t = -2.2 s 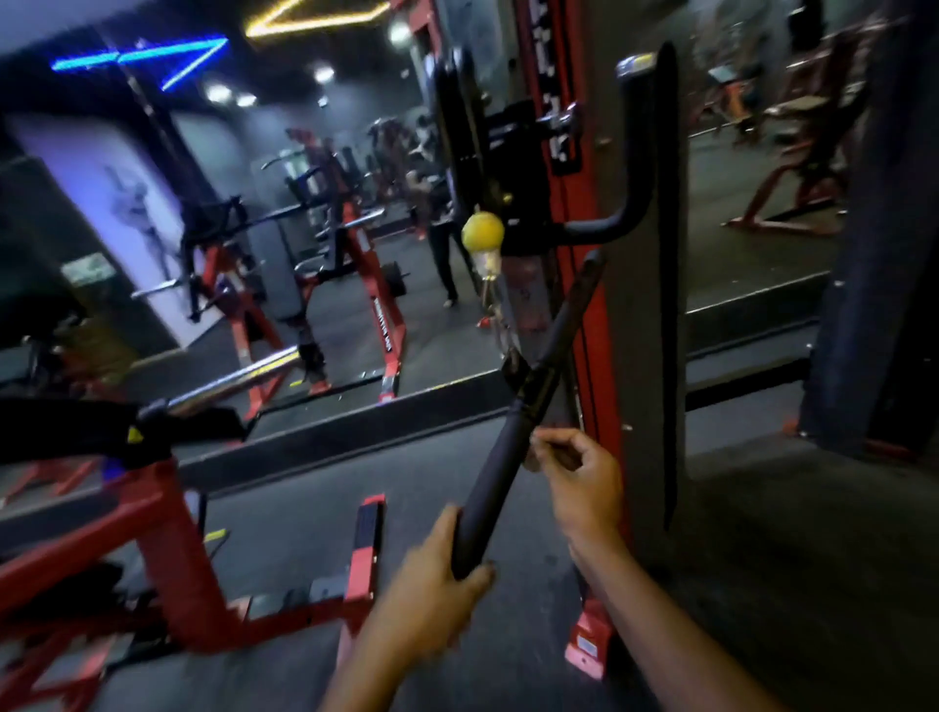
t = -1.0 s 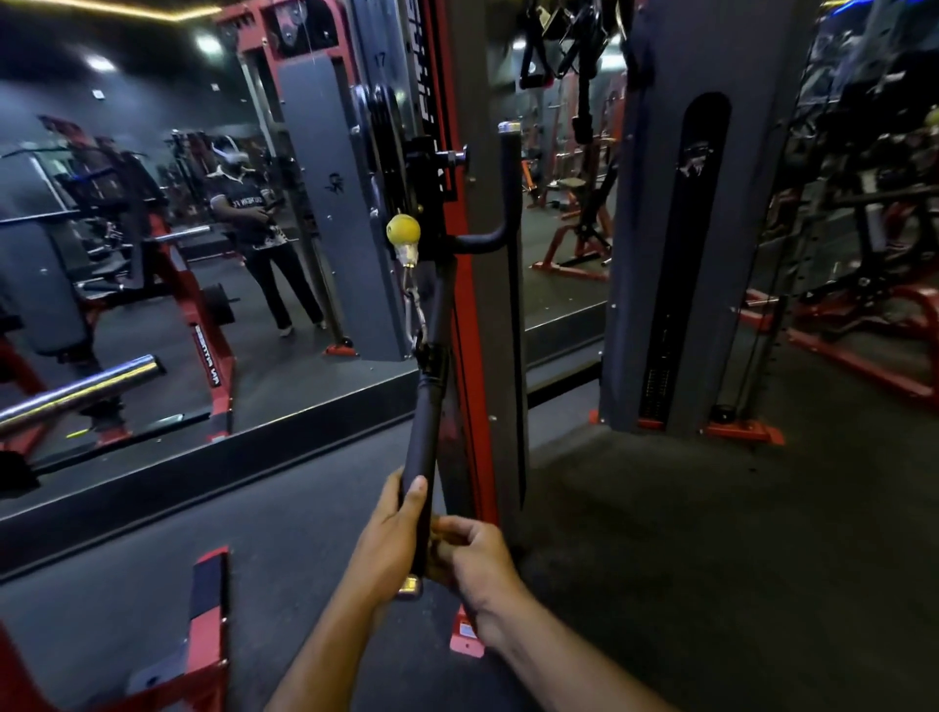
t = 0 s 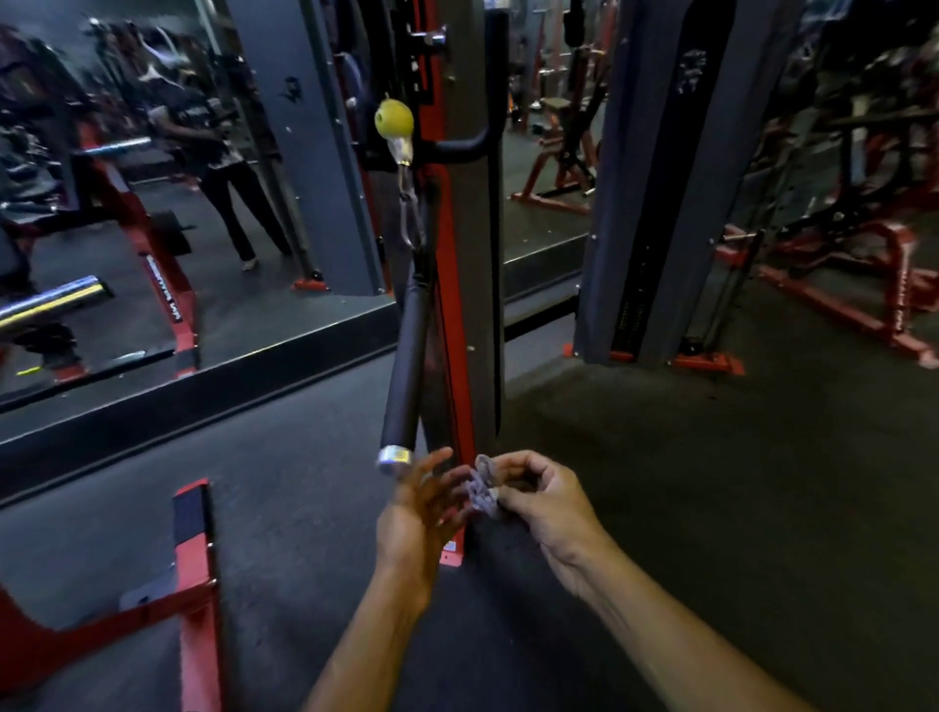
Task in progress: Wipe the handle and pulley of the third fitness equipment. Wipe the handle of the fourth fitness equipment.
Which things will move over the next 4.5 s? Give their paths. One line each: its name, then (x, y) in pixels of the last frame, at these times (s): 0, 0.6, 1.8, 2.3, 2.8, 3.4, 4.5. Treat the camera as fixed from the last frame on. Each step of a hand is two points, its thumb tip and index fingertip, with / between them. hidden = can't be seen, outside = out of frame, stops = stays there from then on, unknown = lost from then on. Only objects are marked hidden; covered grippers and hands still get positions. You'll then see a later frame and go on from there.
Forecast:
small grey wiping cloth: (484, 486) (841, 439) outside outside outside hidden (869, 75)
left hand: (415, 458)/(458, 454) (805, 442)/(839, 410) outside outside outside outside outside
right hand: (489, 491)/(484, 471) (848, 423)/(836, 408) outside outside outside outside (872, 61)/(863, 55)

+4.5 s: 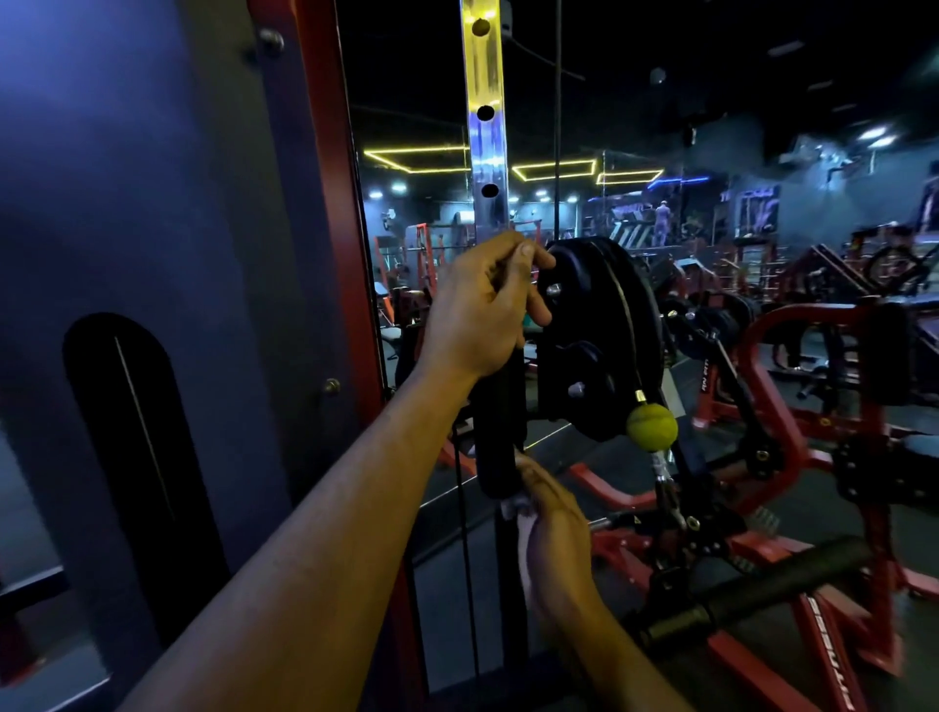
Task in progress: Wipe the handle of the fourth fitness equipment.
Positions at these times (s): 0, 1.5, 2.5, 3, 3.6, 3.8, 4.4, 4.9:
small grey wiping cloth: (516, 514) (516, 505) (515, 497) (505, 498) (505, 497) (500, 504) (541, 479) (502, 454)
left hand: (518, 246)/(539, 264) (519, 249)/(540, 267) (501, 299)/(511, 315) (498, 295)/(515, 316) stops
right hand: (515, 474)/(492, 456) (522, 469)/(491, 455) (509, 468)/(502, 452) (510, 463)/(494, 444) (511, 456)/(506, 437) (490, 494)/(470, 471) (543, 473)/(521, 488) (525, 492)/(495, 446)

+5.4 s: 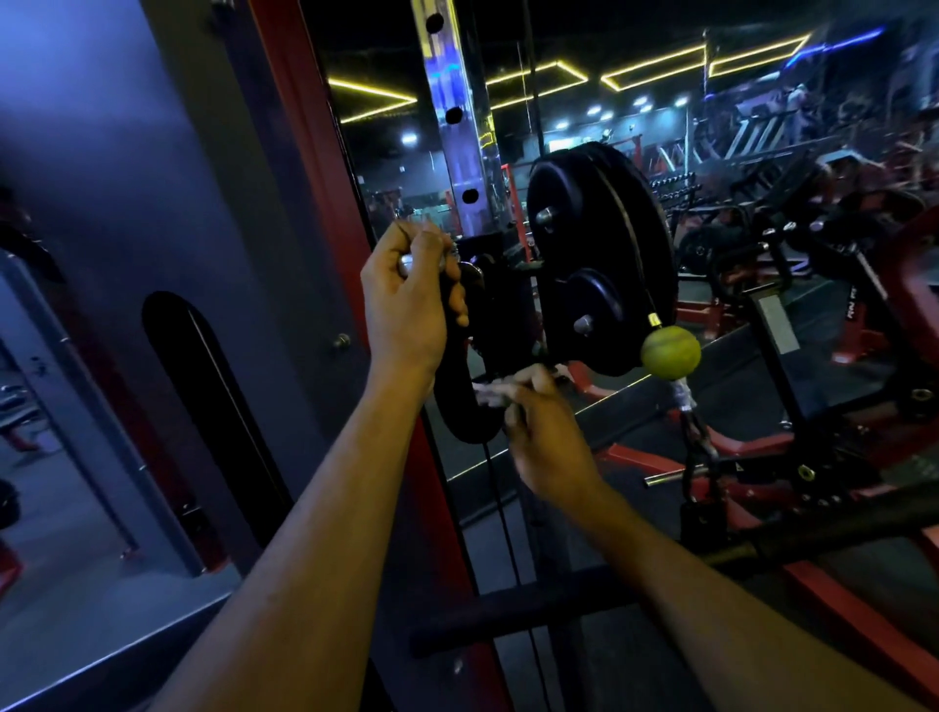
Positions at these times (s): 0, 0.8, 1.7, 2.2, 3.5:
small grey wiping cloth: (494, 393) (514, 396) (508, 377) (510, 399) (499, 436)
left hand: (432, 233)/(446, 255) (431, 228)/(445, 252) (434, 233)/(447, 258) (435, 231)/(443, 256) (386, 239)/(445, 252)
right hand: (518, 408)/(503, 393) (510, 404)/(477, 385) (517, 376)/(497, 337) (524, 380)/(500, 391) (499, 412)/(489, 426)

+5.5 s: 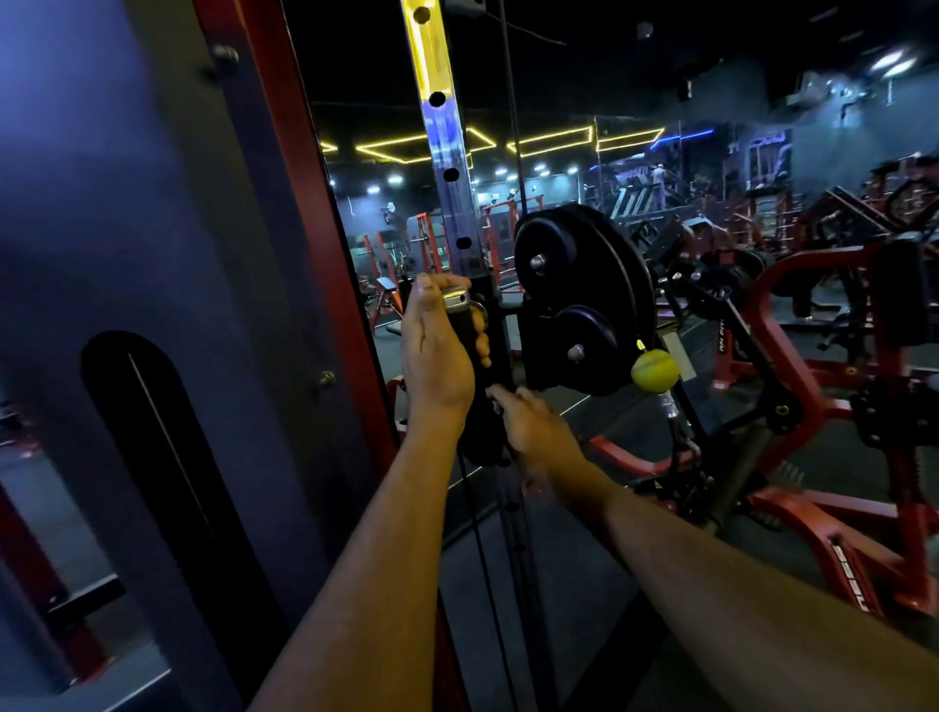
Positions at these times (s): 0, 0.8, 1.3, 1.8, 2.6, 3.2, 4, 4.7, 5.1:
small grey wiping cloth: (499, 407) (503, 404) (504, 411) (499, 468) (513, 457) (500, 436) (486, 411) (502, 299) (491, 412)
right hand: (497, 414)/(485, 403) (504, 403)/(504, 392) (503, 408)/(498, 405) (515, 424)/(503, 437) (493, 408)/(487, 420) (491, 395)/(489, 410) (497, 392)/(487, 400) (500, 298)/(496, 287) (491, 439)/(483, 421)

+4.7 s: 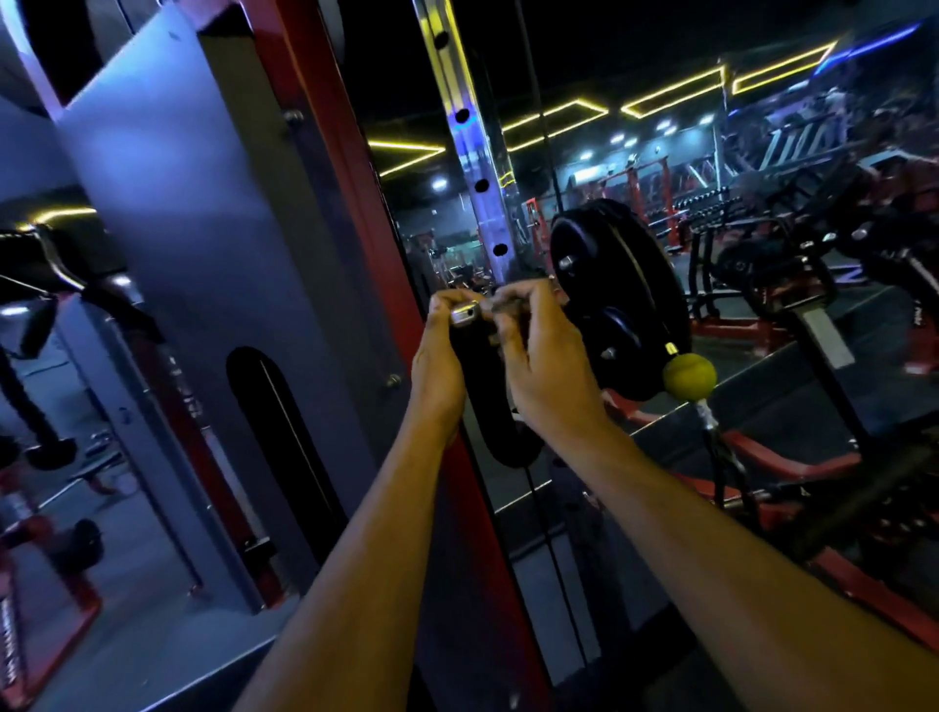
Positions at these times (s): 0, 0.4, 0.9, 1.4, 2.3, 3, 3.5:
small grey wiping cloth: (506, 311) (508, 419) (502, 422) hidden hidden hidden hidden
left hand: (435, 301)/(480, 307) (443, 301)/(489, 310) (441, 316)/(496, 306) (443, 386)/(507, 388) (486, 389)/(492, 375) unknown
right hand: (502, 312)/(502, 299) (509, 444)/(499, 427) (506, 447)/(497, 440) (459, 359)/(456, 345) (454, 426)/(443, 409) unknown

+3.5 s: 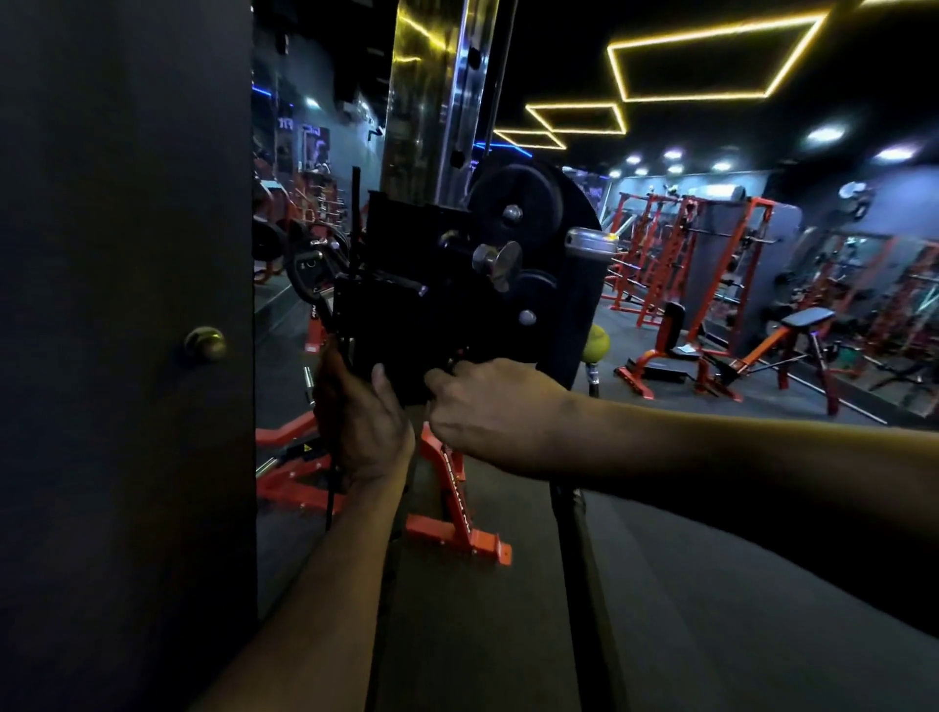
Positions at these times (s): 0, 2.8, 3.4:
small grey wiping cloth: hidden (494, 449) (461, 453)
left hand: (374, 367)/(327, 350) (622, 237)/(606, 242) (611, 239)/(618, 237)
right hand: (439, 403)/(422, 390) (497, 433)/(488, 420) (457, 407)/(434, 392)

